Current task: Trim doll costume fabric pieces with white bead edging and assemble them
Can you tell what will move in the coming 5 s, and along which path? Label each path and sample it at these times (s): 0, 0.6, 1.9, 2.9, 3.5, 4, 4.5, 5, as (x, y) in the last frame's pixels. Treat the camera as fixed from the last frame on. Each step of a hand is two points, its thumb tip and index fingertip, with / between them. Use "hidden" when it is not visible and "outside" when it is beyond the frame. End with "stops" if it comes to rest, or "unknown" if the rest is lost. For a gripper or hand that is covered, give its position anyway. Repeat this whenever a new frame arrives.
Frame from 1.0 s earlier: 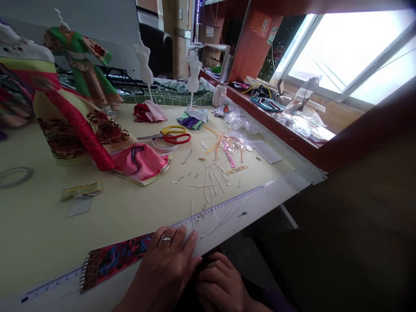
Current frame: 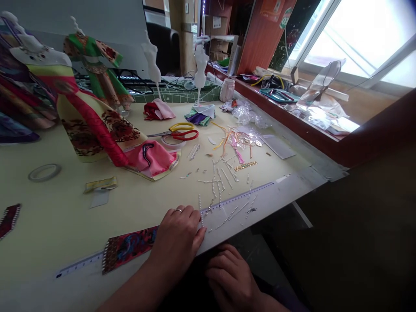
left hand: (199, 224)/(199, 226) (199, 223)/(201, 220) (198, 195)/(200, 198) (199, 193)/(200, 199) (198, 194)/(202, 198) (199, 193)/(201, 199) (196, 191)/(200, 188) (197, 206)/(201, 208)
right hand: (216, 278)/(207, 280) (216, 274)/(208, 277) (222, 269)/(215, 268) (225, 264)/(218, 264) (224, 264)/(218, 266) (224, 263)/(218, 265) (248, 211)/(240, 209) (228, 166)/(222, 168)

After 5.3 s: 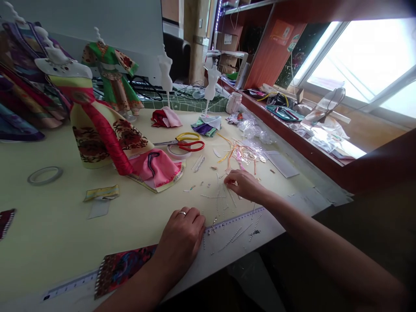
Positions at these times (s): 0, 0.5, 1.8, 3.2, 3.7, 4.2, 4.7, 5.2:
white bead strand: (231, 194) (231, 195) (230, 197) (222, 238) (161, 276) (135, 285) (127, 290) (119, 291)
left hand: (201, 224)/(204, 226) (201, 224)/(203, 228) (201, 229)/(202, 230) (213, 238)/(216, 226) (180, 271)/(190, 276) (148, 284)/(159, 282) (134, 289)/(142, 272) (121, 285)/(127, 279)
right hand: (228, 184)/(226, 186) (224, 185)/(225, 182) (224, 186)/(226, 182) (230, 227)/(232, 236) (180, 265)/(172, 258) (149, 291)/(138, 284) (142, 292)/(131, 297) (135, 294)/(119, 294)

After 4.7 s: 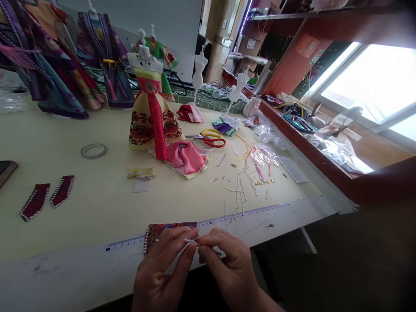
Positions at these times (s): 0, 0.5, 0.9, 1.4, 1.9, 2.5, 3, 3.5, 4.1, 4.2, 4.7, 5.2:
white bead strand: (194, 243) (189, 243) (178, 241) (165, 232) (158, 226) stops
left hand: (191, 246)/(198, 234) (184, 241)/(187, 238) (149, 230)/(155, 227) (128, 254)/(140, 242) (132, 252)/(144, 239) (135, 252)/(145, 239) (137, 252)/(146, 239) (138, 253)/(146, 240) stops
right hand: (201, 248)/(194, 249) (194, 249)/(184, 246) (188, 243)/(180, 247) (174, 229)/(168, 242) (165, 224)/(165, 238) (166, 225)/(166, 238) stops

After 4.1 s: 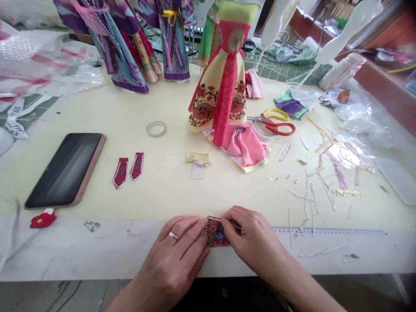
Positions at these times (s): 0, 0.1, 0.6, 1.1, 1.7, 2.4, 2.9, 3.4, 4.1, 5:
left hand: (204, 245)/(211, 236) (204, 245)/(212, 236) (204, 245)/(211, 236) (204, 246)/(212, 238) (203, 247)/(213, 239) (204, 247)/(213, 237) (208, 248)/(217, 231) (213, 250)/(216, 229) (212, 249)/(217, 227) (210, 247)/(217, 225)
right hand: (226, 220)/(227, 233) (225, 220)/(227, 232) (227, 220)/(227, 233) (226, 219)/(227, 231) (227, 219)/(228, 232) (226, 219)/(228, 232) (226, 220)/(227, 233) (227, 221)/(229, 233) (225, 222)/(223, 234) (229, 228)/(220, 234)

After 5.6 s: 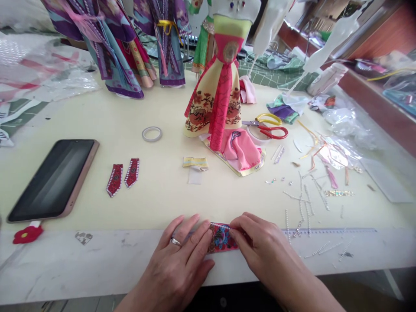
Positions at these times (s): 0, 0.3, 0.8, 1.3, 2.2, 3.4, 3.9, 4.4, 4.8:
right hand: (236, 229)/(231, 238) (239, 227)/(234, 235) (242, 228)/(238, 235) (243, 227)/(240, 235) (243, 226)/(241, 235) (244, 225)/(240, 233) (245, 226)/(240, 234) (247, 227)/(244, 238) (246, 229)/(246, 240)

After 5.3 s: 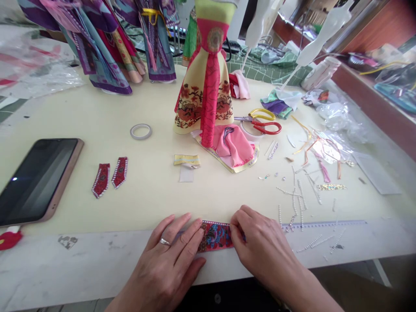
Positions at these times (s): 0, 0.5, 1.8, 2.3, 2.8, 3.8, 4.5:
white bead strand: (218, 223) (218, 223) (219, 222) (225, 223) stops
left hand: (202, 252)/(206, 231) (202, 252)/(207, 232) (216, 251)/(209, 222) (227, 263)/(231, 236) (232, 266)/(238, 237) stops
right hand: (238, 225)/(238, 236) (236, 225)/(238, 234) (237, 223)/(237, 232) (237, 221)/(237, 230) (241, 222)/(240, 234) (240, 221)/(244, 235) (248, 232)/(235, 228)

